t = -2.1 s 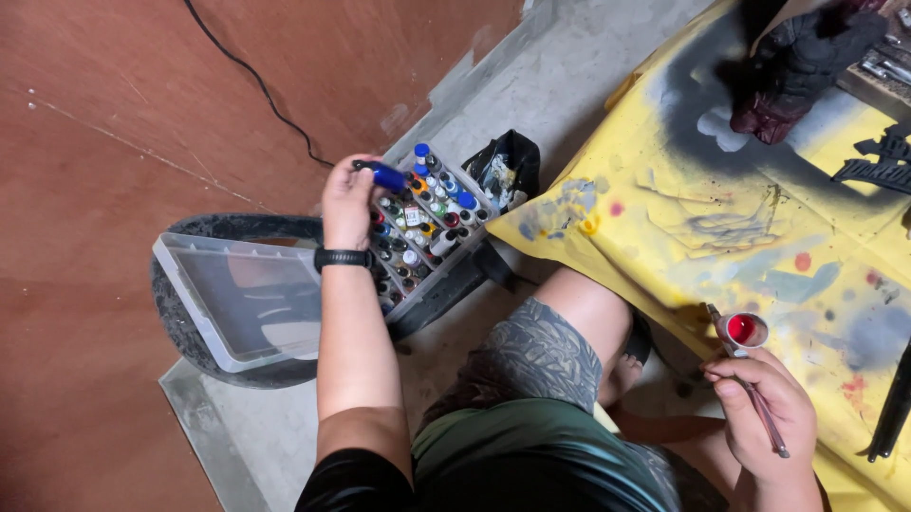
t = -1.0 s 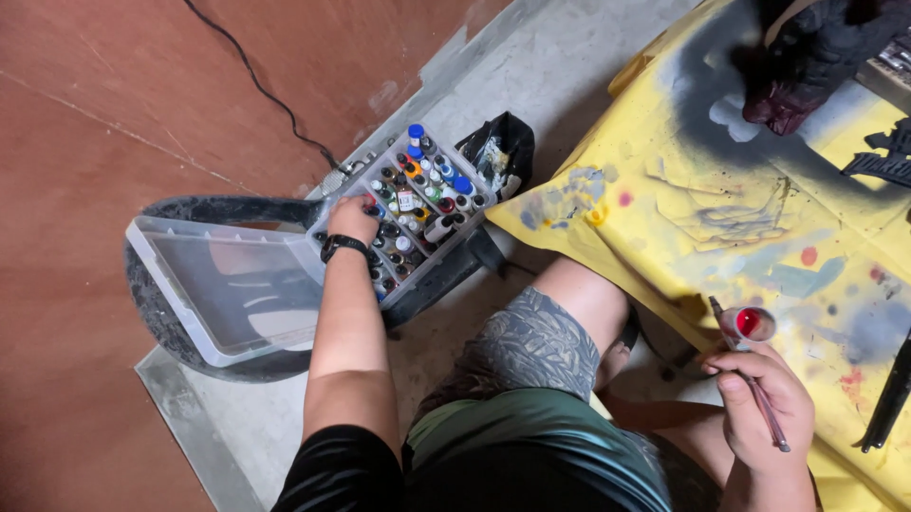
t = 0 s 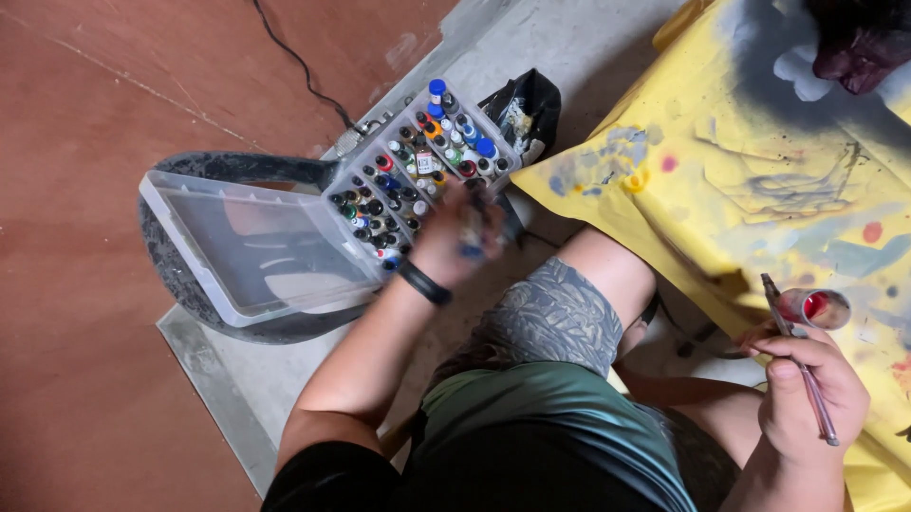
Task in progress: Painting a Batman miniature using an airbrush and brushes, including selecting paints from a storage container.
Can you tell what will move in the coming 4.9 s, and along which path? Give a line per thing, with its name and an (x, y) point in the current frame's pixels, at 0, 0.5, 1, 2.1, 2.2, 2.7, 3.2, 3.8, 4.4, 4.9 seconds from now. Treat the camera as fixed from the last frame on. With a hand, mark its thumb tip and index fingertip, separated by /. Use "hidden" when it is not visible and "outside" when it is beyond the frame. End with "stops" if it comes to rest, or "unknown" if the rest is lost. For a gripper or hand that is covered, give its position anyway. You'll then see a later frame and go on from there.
silver airbrush with paint cup: (800, 356) (808, 364) (804, 372) (893, 415) (899, 389) (875, 394) (788, 408) (804, 393) (837, 374) (842, 373)
medium blue dropper paint bottle with label: (473, 228) (591, 374) (583, 454) outside (596, 456) (595, 457) (624, 434) (669, 421) (714, 376) (754, 379)
left hand: (450, 182)/(483, 195) (581, 400)/(611, 395) (569, 453)/(627, 451) (571, 508)/(619, 498) outside (560, 476)/(614, 472) (615, 452)/(667, 435) (719, 443)/(742, 422) (676, 435)/(699, 419) (716, 445)/(719, 427)
right hand: (776, 362)/(765, 345) (783, 369)/(773, 354) (781, 370)/(766, 359) (876, 385)/(858, 377) (874, 393)/(854, 382) (837, 387)/(826, 374) (763, 391)/(766, 380) (769, 384)/(770, 377) (781, 379)/(777, 372) (788, 376)/(784, 369)

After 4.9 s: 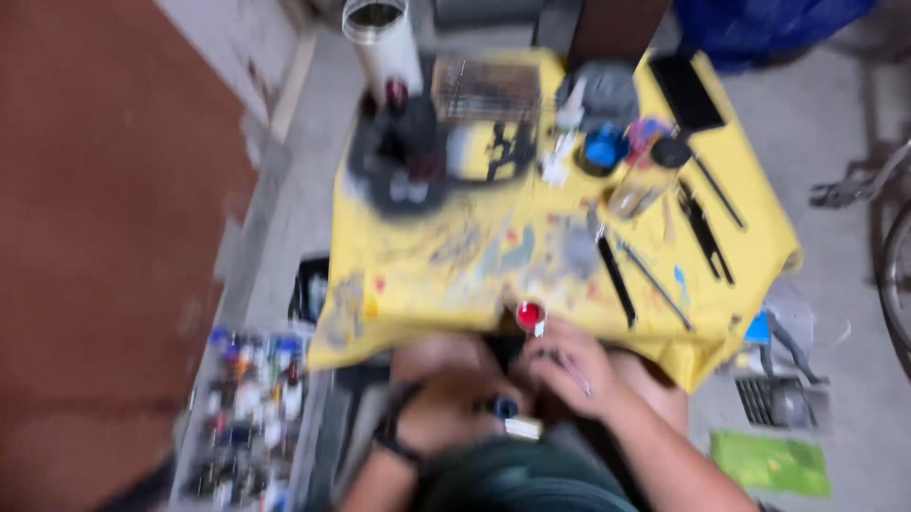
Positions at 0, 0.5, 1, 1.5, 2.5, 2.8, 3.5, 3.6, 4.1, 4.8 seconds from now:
silver airbrush with paint cup: (551, 350) (547, 358) (538, 368) (554, 367) (545, 367) (544, 366) (536, 371) (539, 367) (541, 355) (534, 355)
medium blue dropper paint bottle with label: (500, 407) (500, 436) (492, 385) (494, 385) (499, 384) (506, 386) (493, 391) (494, 390) (492, 378) (484, 377)
left hand: (503, 482)/(520, 456) (517, 457)/(513, 458) (502, 398)/(498, 355) (476, 462)/(475, 475) (497, 393)/(491, 366) (508, 394)/(497, 361) (505, 401)/(510, 378) (503, 397)/(510, 380) (505, 394)/(500, 358) (505, 386)/(501, 349)
right hand: (530, 378)/(528, 374) (527, 387)/(526, 382) (513, 387)/(518, 377) (542, 380)/(531, 374) (525, 376)/(529, 374) (527, 376)/(528, 373) (519, 390)/(516, 375) (523, 387)/(514, 366) (525, 379)/(523, 356) (504, 372)/(504, 355)

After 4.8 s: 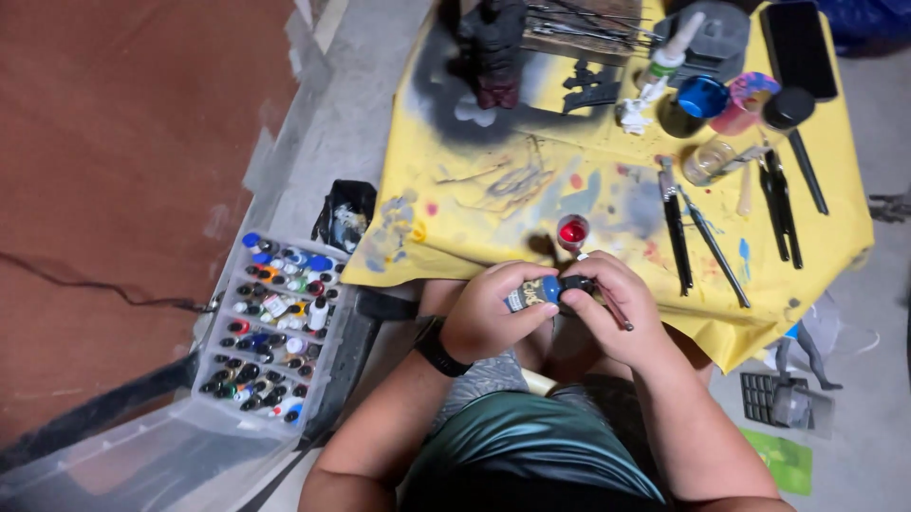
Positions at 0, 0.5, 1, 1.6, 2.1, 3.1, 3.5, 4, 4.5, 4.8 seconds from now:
silver airbrush with paint cup: (592, 280) (623, 279) (608, 285) (605, 284) (605, 283) (617, 277) (617, 270) (612, 278) stops
medium blue dropper paint bottle with label: (535, 293) (614, 238) (772, 156) (820, 134) (771, 148) (603, 282) (586, 270) (592, 270) (606, 263) (608, 261)
left hand: (556, 305)/(558, 269) (542, 274)/(548, 232) (567, 222)/(584, 196) (576, 202)/(594, 192) (575, 217)/(591, 192) (556, 277)/(570, 294) (553, 286)/(568, 262) (560, 299)/(566, 268) stops
right hand: (558, 292)/(560, 276) (589, 288)/(589, 268) (577, 290)/(577, 268) (573, 289)/(574, 267) (573, 291)/(575, 269) (598, 294)/(587, 280) (590, 293)/(585, 265) (585, 291)/(580, 276) stops

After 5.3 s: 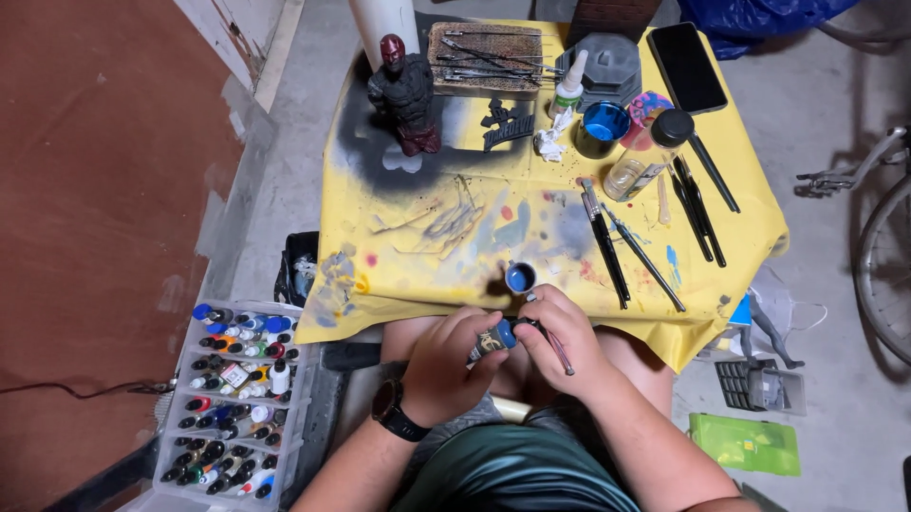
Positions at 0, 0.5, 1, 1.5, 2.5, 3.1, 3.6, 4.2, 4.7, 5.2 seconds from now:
silver airbrush with paint cup: (538, 319) (546, 310) (526, 336) (512, 353) (536, 326) (546, 303) (547, 303) (545, 310) (540, 319) (547, 311)
medium blue dropper paint bottle with label: (494, 340) (442, 354) (151, 411) (179, 422) (190, 400) (241, 403) stops
left hand: (503, 352)/(496, 318) (484, 349)/(477, 306) (184, 398)/(145, 401) (198, 411)/(169, 422) (204, 392)/(195, 389) (465, 370)/(459, 376) (461, 357)/(459, 359) (462, 356)/(458, 361) stops
right hand: (519, 327)/(520, 321) (538, 324)/(527, 313) (511, 347)/(503, 344) (497, 368)/(492, 366) (515, 340)/(510, 339) (527, 313)/(519, 314) (522, 313)/(522, 318) (525, 320)/(523, 323) (519, 328)/(516, 329) (525, 327)/(525, 330)

